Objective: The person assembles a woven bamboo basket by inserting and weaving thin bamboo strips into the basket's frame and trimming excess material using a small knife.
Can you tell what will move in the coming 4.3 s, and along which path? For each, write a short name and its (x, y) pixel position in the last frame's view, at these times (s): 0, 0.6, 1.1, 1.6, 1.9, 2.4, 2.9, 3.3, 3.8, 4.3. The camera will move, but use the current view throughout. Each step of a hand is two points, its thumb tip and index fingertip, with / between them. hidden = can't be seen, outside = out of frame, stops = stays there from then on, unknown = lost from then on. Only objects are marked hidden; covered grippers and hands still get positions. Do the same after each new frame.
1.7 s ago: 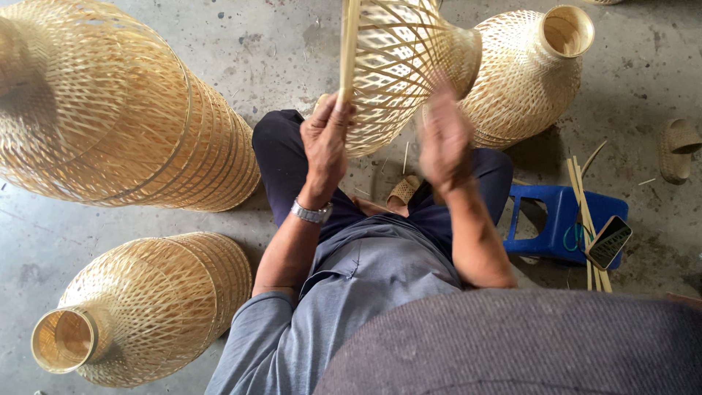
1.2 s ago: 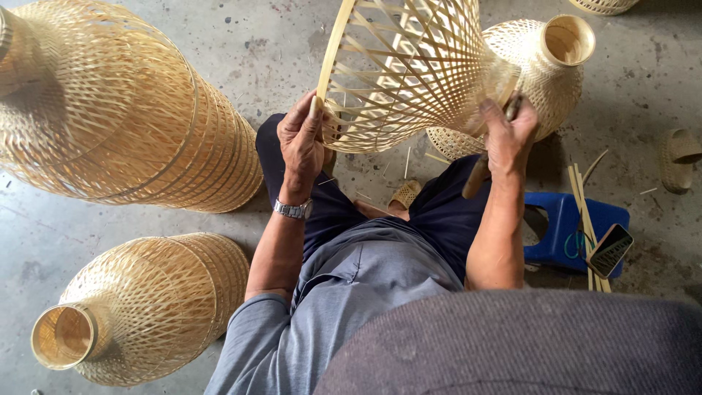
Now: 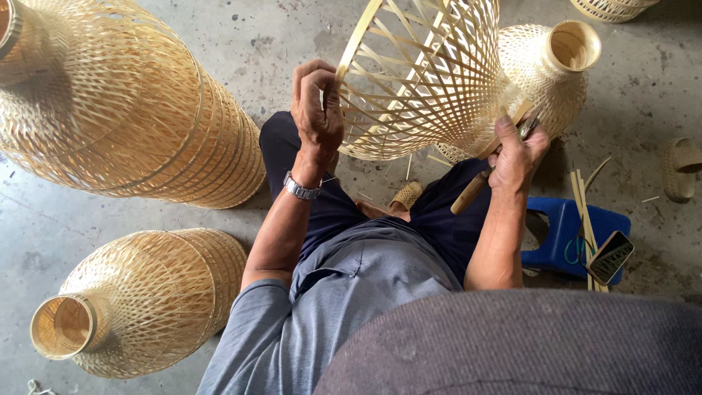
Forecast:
open-weave bamboo basket: (435, 77) (454, 65) (438, 65) (442, 69) (446, 65) (445, 66) (440, 62) (446, 66) (444, 68) (445, 71)
left hand: (337, 77)/(334, 78) (311, 76)/(307, 91) (349, 54)/(348, 34) (363, 65)/(346, 28) (356, 60)/(352, 44) (350, 56)/(349, 24) (333, 67)/(343, 66) (361, 54)/(355, 21) (349, 53)/(355, 27) (355, 61)/(357, 30)
right hand: (502, 115)/(510, 112) (502, 117)/(506, 142) (488, 125)/(493, 130) (490, 123)/(499, 141) (493, 127)/(502, 141) (488, 133)/(498, 140) (494, 128)/(497, 146) (493, 133)/(502, 146) (499, 133)/(503, 145) (499, 133)/(502, 141)

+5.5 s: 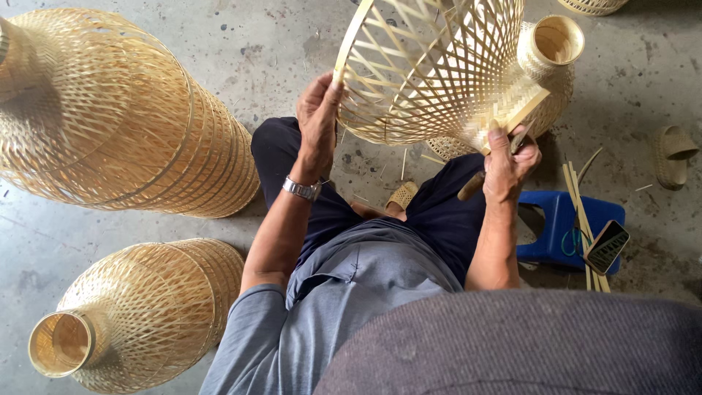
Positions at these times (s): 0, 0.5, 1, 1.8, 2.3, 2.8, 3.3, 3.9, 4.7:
open-weave bamboo basket: (439, 64) (437, 64) (443, 64) (431, 80) (406, 57) (391, 54) (405, 57) (405, 58) (405, 82)
small wooden-handled knife: (497, 160) (495, 164) (497, 164) (502, 167) (483, 179) (430, 142) (430, 144) (434, 144) (499, 131)
left hand: (338, 83)/(346, 72) (330, 71)/(334, 59) (311, 55)/(328, 42) (338, 66)/(350, 55) (349, 88)/(361, 71) (344, 91)/(350, 71) (351, 95)/(359, 75) (351, 92)/(359, 75) (346, 63)/(359, 59)
right hand: (496, 126)/(496, 145) (483, 133)/(489, 142) (478, 135)/(492, 158) (491, 138)/(498, 147) (490, 133)/(489, 105) (372, 121)/(402, 65) (374, 113)/(386, 64) (384, 115)/(384, 82) (450, 80)/(432, 72)

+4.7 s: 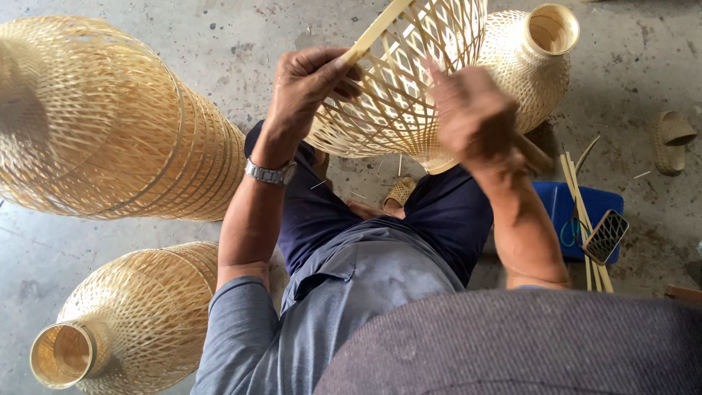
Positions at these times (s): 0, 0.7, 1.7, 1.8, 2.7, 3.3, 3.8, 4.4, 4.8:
open-weave bamboo basket: (404, 79) (410, 62) (443, 75) (446, 79) (450, 98) (456, 97) (448, 85) (411, 40) (404, 43)
small wooden-handled knife: (499, 126) (477, 164) (524, 156) (527, 159) (563, 133) (583, 125) (565, 124) (485, 151) (469, 126)
left hand: (344, 61)/(357, 57) (308, 65)/(317, 55) (321, 73)/(336, 54) (336, 79)/(349, 58) (360, 92)/(363, 84) (355, 92)/(359, 83) (335, 90)/(338, 72) (322, 40)/(308, 8) (316, 40)/(303, 7)
right hand: (449, 76)/(431, 69) (495, 112)/(489, 126) (519, 118)/(521, 123) (522, 119)/(526, 117) (538, 99)/(543, 107) (554, 75)/(565, 96) (553, 88)/(556, 114) (429, 112)/(453, 72) (399, 98)/(436, 27)

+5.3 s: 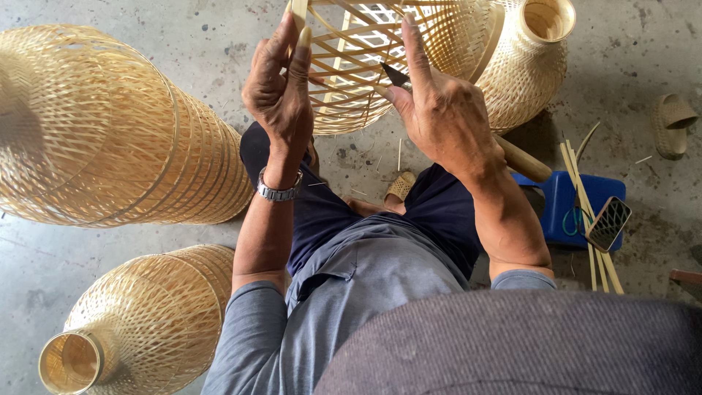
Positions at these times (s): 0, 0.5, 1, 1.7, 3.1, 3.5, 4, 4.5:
open-weave bamboo basket: (389, 46) (388, 48) (394, 48) (379, 45) (388, 48) (393, 50) (400, 66) (410, 72)
small wooden-handled knife: (463, 124) (465, 127) (461, 133) (445, 182) (447, 178) (492, 147) (487, 144) (498, 148)
left hand: (306, 51)/(291, 20) (309, 53)/(295, 25) (317, 56)/(303, 26) (288, 56)/(277, 28) (309, 37)/(297, 7) (302, 53)/(291, 24) (314, 61)/(302, 54) (306, 75)/(307, 72)
right hand: (387, 93)/(415, 22) (387, 98)/(414, 25) (382, 95)/(387, 49) (375, 178)/(360, 155) (362, 183)/(353, 167) (492, 96)/(500, 77) (476, 101)/(493, 90) (489, 113)/(502, 104)

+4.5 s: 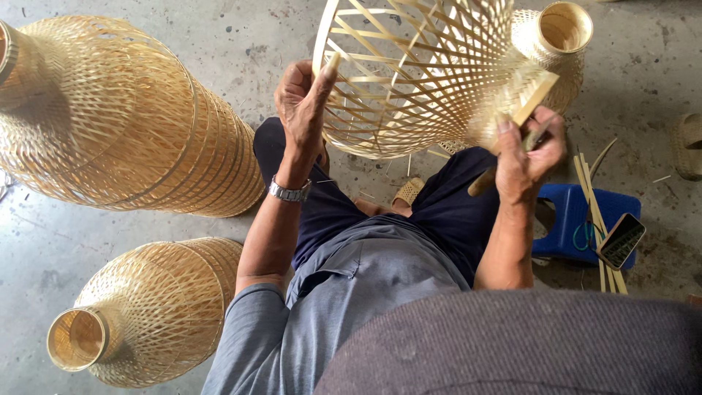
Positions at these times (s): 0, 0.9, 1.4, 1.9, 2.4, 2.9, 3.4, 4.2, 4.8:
open-weave bamboo basket: (430, 75) (440, 94) (434, 93) (436, 88) (426, 81) (432, 71) (434, 75) (440, 81) (441, 77)
small wooden-handled knife: (513, 155) (523, 162) (531, 139) (547, 138) (536, 144) (539, 146) (527, 162) (535, 157) (530, 152)
left hand: (328, 72)/(328, 69) (353, 82)/(363, 62) (339, 83)/(341, 78) (322, 98)/(332, 75) (322, 106)/(320, 85) (325, 101)/(327, 75) (336, 95)/(335, 79) (337, 93)/(344, 81) (348, 90)/(343, 66)
right hand: (507, 119)/(520, 111) (522, 126)/(528, 118) (516, 104)/(527, 94) (535, 101)/(544, 93) (519, 109)/(532, 101) (520, 112)/(535, 102) (510, 132)/(526, 121) (518, 120)/(533, 111) (514, 113)/(520, 107)

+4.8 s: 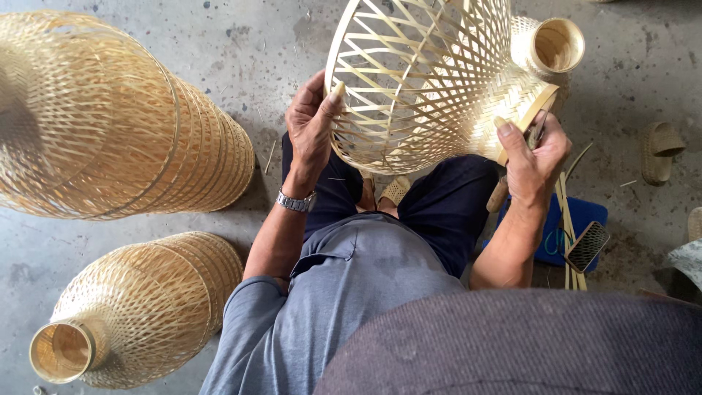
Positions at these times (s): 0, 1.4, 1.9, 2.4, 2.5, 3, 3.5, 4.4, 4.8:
open-weave bamboo basket: (433, 82) (441, 71) (440, 74) (434, 72) (433, 71) (429, 77) (433, 75) (437, 63) (437, 56)
small wooden-handled knife: (520, 162) (519, 137) (521, 138) (523, 137) (526, 138) (523, 144) (520, 153) (519, 157) (512, 157)
left hand: (336, 92)/(331, 65) (378, 98)/(368, 74) (380, 108)/(382, 86) (374, 103)/(366, 78) (363, 99)/(352, 72) (358, 100)/(347, 74) (333, 83)/(306, 48) (306, 73)/(323, 58) (322, 67)/(327, 54)
right hand: (506, 123)/(512, 116) (492, 114)/(506, 108) (492, 117)/(505, 113) (495, 117)/(506, 111) (496, 116)/(507, 112) (493, 119)/(503, 115) (498, 122)/(508, 117) (498, 121)/(507, 122) (502, 117)/(510, 135)

